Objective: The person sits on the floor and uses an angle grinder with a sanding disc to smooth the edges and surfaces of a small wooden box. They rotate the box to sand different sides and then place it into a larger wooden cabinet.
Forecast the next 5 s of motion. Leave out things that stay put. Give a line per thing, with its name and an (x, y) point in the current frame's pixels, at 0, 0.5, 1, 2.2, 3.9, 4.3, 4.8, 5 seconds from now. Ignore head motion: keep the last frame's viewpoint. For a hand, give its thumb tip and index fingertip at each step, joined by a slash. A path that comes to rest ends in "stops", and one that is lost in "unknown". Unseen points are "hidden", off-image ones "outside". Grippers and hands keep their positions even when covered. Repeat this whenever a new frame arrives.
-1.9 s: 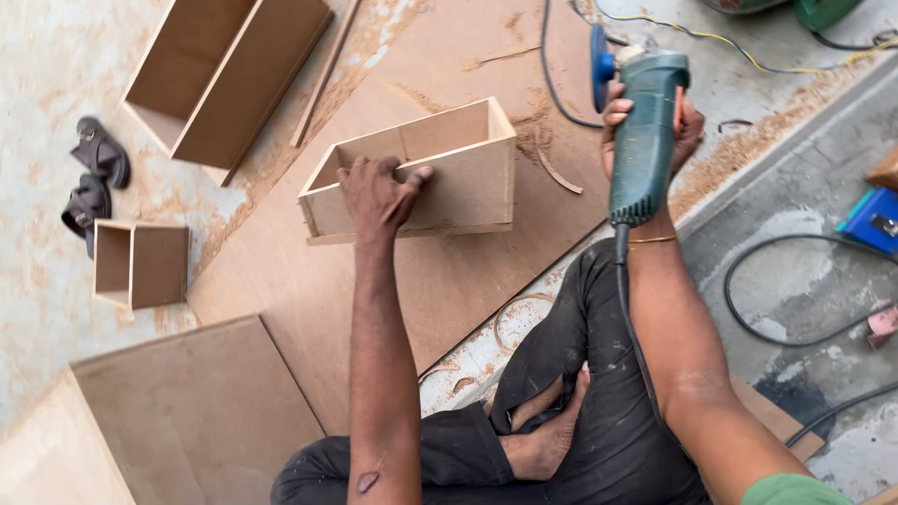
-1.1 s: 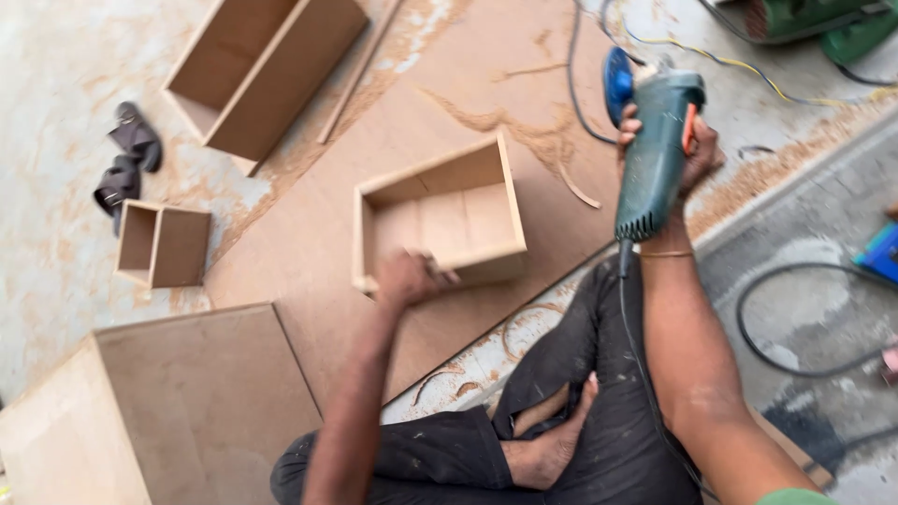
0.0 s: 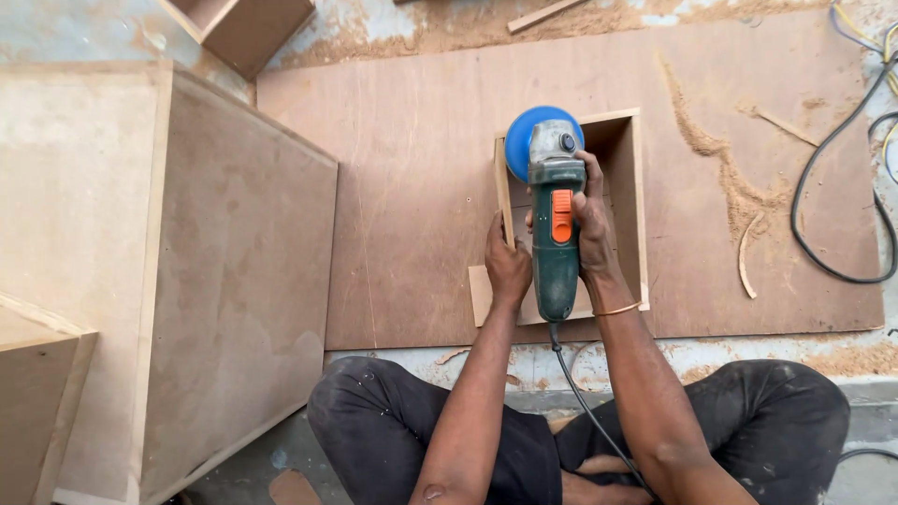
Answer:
green angle grinder with blue sanding disc: (553, 217) (546, 201) (607, 197) (815, 288) (773, 259) (840, 275) (872, 284) (846, 288)
small wooden drawer box with seamed bottom: (575, 217) (573, 219) (561, 227) (552, 222) (552, 46) stops
small wooden drawer box with plain bottom: hidden hidden hidden outside outside (580, 250) (573, 218) (556, 215)
left hand: (516, 244)/(500, 214) (519, 244)/(498, 214) (517, 249)/(494, 216) (638, 255)/(606, 215) outside (600, 321)/(567, 324) (529, 263)/(515, 258) (513, 247)/(457, 248)
right hand: (576, 198)/(575, 149) (549, 194)/(567, 133) (615, 185)/(641, 130) (877, 288)/(819, 244) (849, 253)/(812, 213) outside/(859, 229) outside/(873, 235) outside/(846, 235)

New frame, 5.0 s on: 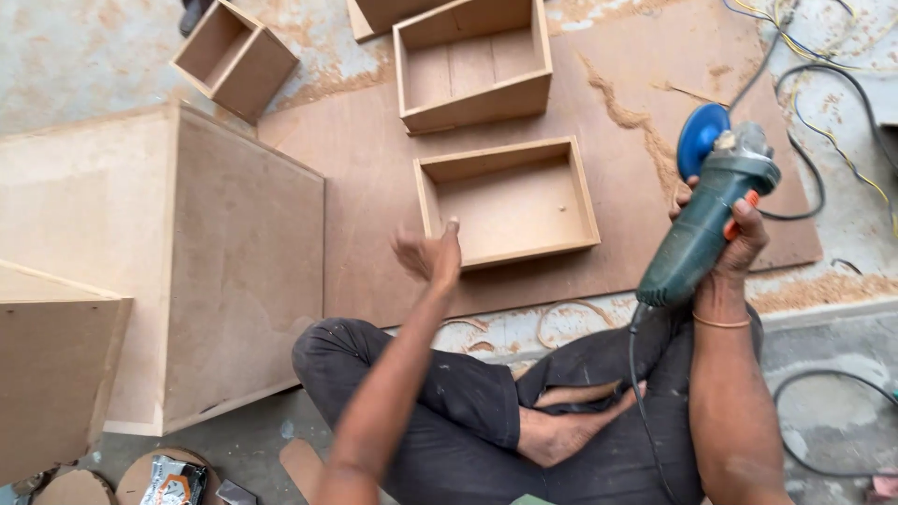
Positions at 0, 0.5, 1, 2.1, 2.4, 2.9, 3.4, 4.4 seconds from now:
green angle grinder with blue sanding disc: (707, 217) (687, 223) (545, 212) (511, 163) (549, 157) (587, 166) (538, 173) (574, 166)
small wooden drawer box with plain bottom: (505, 203) (523, 206) (528, 219) (535, 220) (532, 219) (529, 217) (518, 219) (537, 217)
left hand: (455, 227)/(408, 233) (467, 219)/(412, 197) (478, 247)/(460, 214) (479, 221)/(464, 204) stops
right hand: (742, 204)/(706, 175) (700, 221)/(677, 189) (539, 227)/(567, 155) (508, 133)/(534, 117) (551, 123)/(576, 111) (597, 138)/(603, 124) (533, 161)/(564, 128) (591, 151)/(615, 115)

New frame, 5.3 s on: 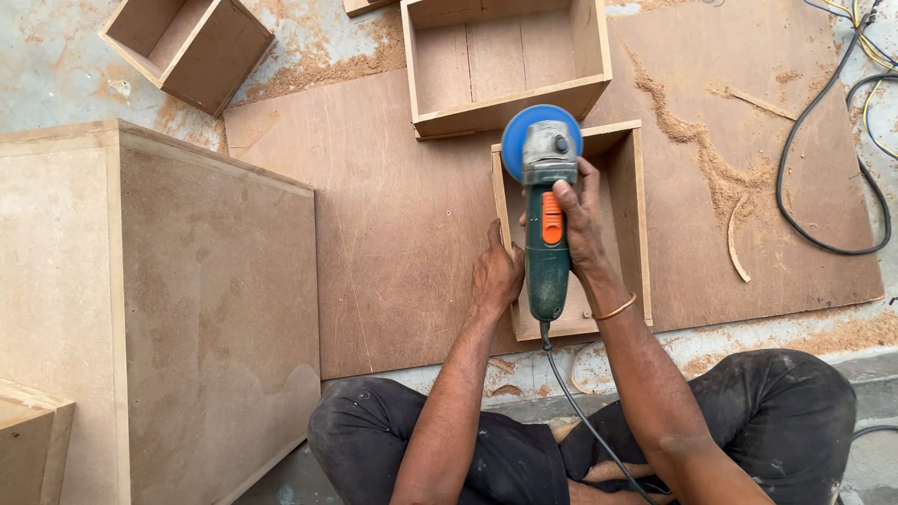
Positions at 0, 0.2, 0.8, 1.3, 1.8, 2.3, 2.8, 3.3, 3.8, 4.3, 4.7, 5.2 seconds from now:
green angle grinder with blue sanding disc: (547, 213) (571, 210) (647, 204) (643, 217) (538, 220) (580, 208) (650, 201) (665, 220) (562, 222) (536, 222) (604, 214) (682, 240)
right hand: (558, 187)/(567, 155) (587, 180)/(592, 151) (683, 174)/(678, 155) (678, 187)/(675, 169) (549, 195)/(559, 164) (597, 177)/(604, 152) (688, 169)/(683, 153) (702, 192)/(697, 173) (567, 220)/(585, 162) (539, 222)/(560, 164) (611, 204)/(628, 160) (707, 232)/(720, 188)

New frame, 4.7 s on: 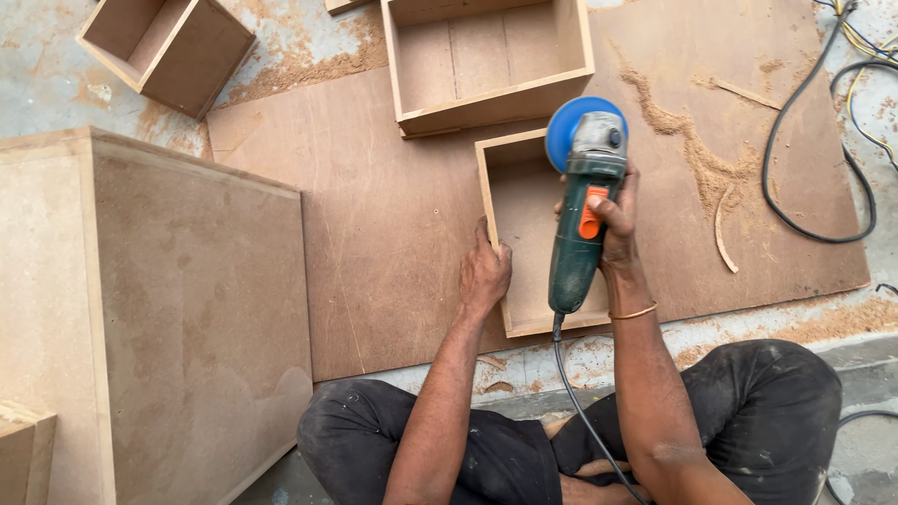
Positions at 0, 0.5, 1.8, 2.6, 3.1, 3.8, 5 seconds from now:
green angle grinder with blue sanding disc: (585, 208) (663, 231) (817, 266) (792, 269) (791, 270) (786, 273) (553, 236)
small wooden drawer box with plain bottom: (554, 229) (549, 227) (494, 260) (484, 257) (486, 256) (530, 254) (559, 256)
left hand: (501, 246)/(480, 217) (498, 243)/(479, 212) (508, 253)/(505, 252) (505, 245)/(503, 247) (502, 244)/(500, 252) (510, 311)/(514, 302) (503, 242)/(485, 218)
right hand: (590, 197)/(608, 152) (687, 222)/(699, 177) (877, 259)/(818, 222) (844, 261)/(796, 222) (844, 258)/(793, 222) (841, 268)/(792, 230) (555, 204)/(559, 156)

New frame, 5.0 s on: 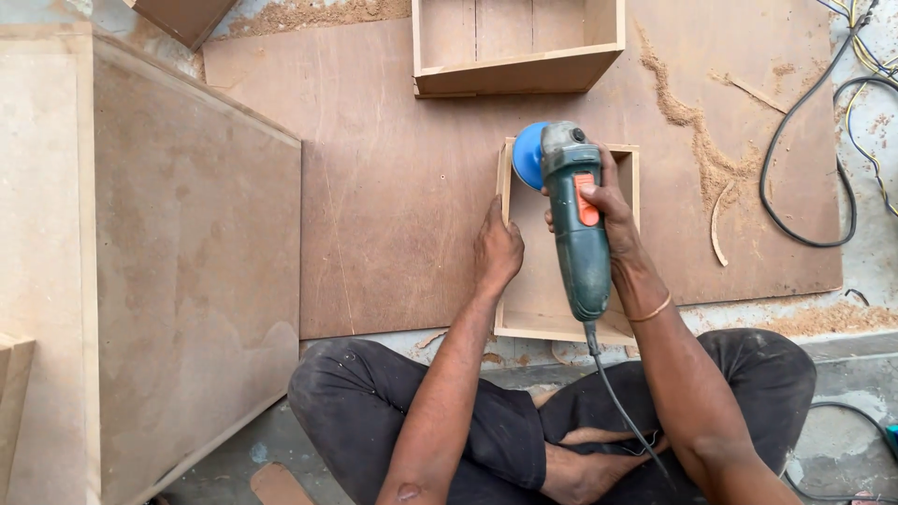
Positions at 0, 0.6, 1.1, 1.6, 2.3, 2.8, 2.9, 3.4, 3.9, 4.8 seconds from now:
green angle grinder with blue sanding disc: (575, 219) (597, 216) (656, 257) (673, 288) (497, 239) (550, 238) (573, 239) (733, 264) (621, 246) (505, 260)
small wooden drawer box with plain bottom: (565, 241) (569, 244) (565, 245) (575, 222) stops
left hand: (511, 221)/(495, 195) (512, 225)/(495, 198) (508, 227)/(495, 197) (588, 293)/(581, 315) (486, 252)/(466, 257) (485, 249)/(466, 256) (485, 247)/(466, 256) (486, 246)/(471, 264) (486, 250)/(472, 260) (494, 266)/(469, 275)
right hand: (586, 186)/(589, 138) (608, 189)/(625, 139) (676, 232)/(694, 184) (681, 293)/(726, 214) (490, 232)/(513, 169) (543, 223)/(577, 165) (569, 224)/(606, 166) (732, 258)/(809, 206) (624, 234)/(663, 176) (503, 256)/(514, 193)

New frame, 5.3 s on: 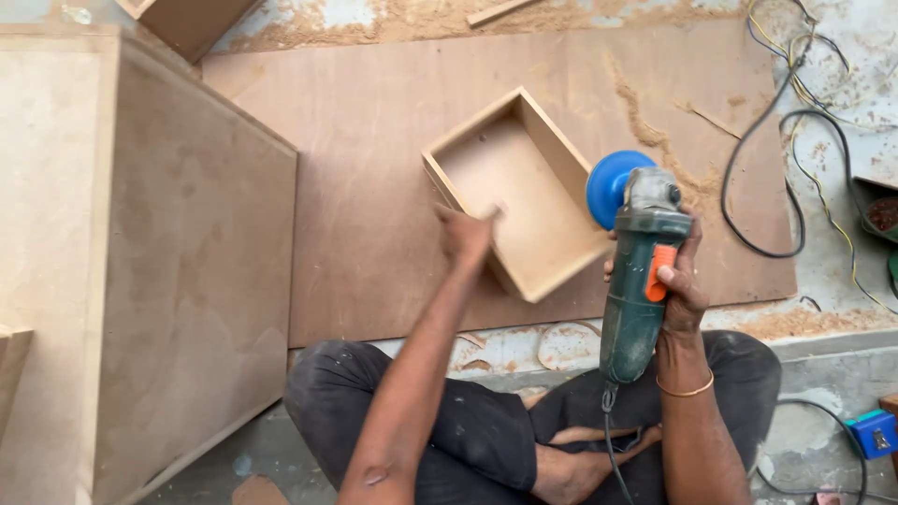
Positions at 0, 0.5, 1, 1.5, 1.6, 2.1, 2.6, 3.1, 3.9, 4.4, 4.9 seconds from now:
green angle grinder with blue sanding disc: (641, 269) (659, 280) (590, 270) (489, 202) (503, 193) (604, 179) (638, 239) (638, 275) (508, 241) (543, 207) (695, 228)
small wooden drawer box with plain bottom: (519, 194) (530, 182) (524, 188) (529, 188) (529, 186) (500, 191) (504, 186) (506, 219) (565, 233) (557, 237) (559, 242)
left hand: (490, 213)/(444, 205) (461, 147)/(411, 122) (454, 209)/(433, 170) (455, 208)/(440, 178) (450, 213)/(435, 172) (441, 213)/(420, 180) (438, 205)/(423, 193) (486, 242)/(443, 226) (501, 244)/(488, 264) (498, 244)/(484, 267) (502, 276)/(506, 269)
right hand: (663, 268)/(682, 199) (675, 293)/(692, 214) (607, 286)/(610, 203) (501, 188)/(506, 129) (514, 179)/(522, 123) (622, 157)/(638, 117) (660, 222)/(672, 182) (656, 273)/(671, 197) (503, 231)/(499, 177) (540, 190)/(541, 138) (723, 212)/(707, 169)

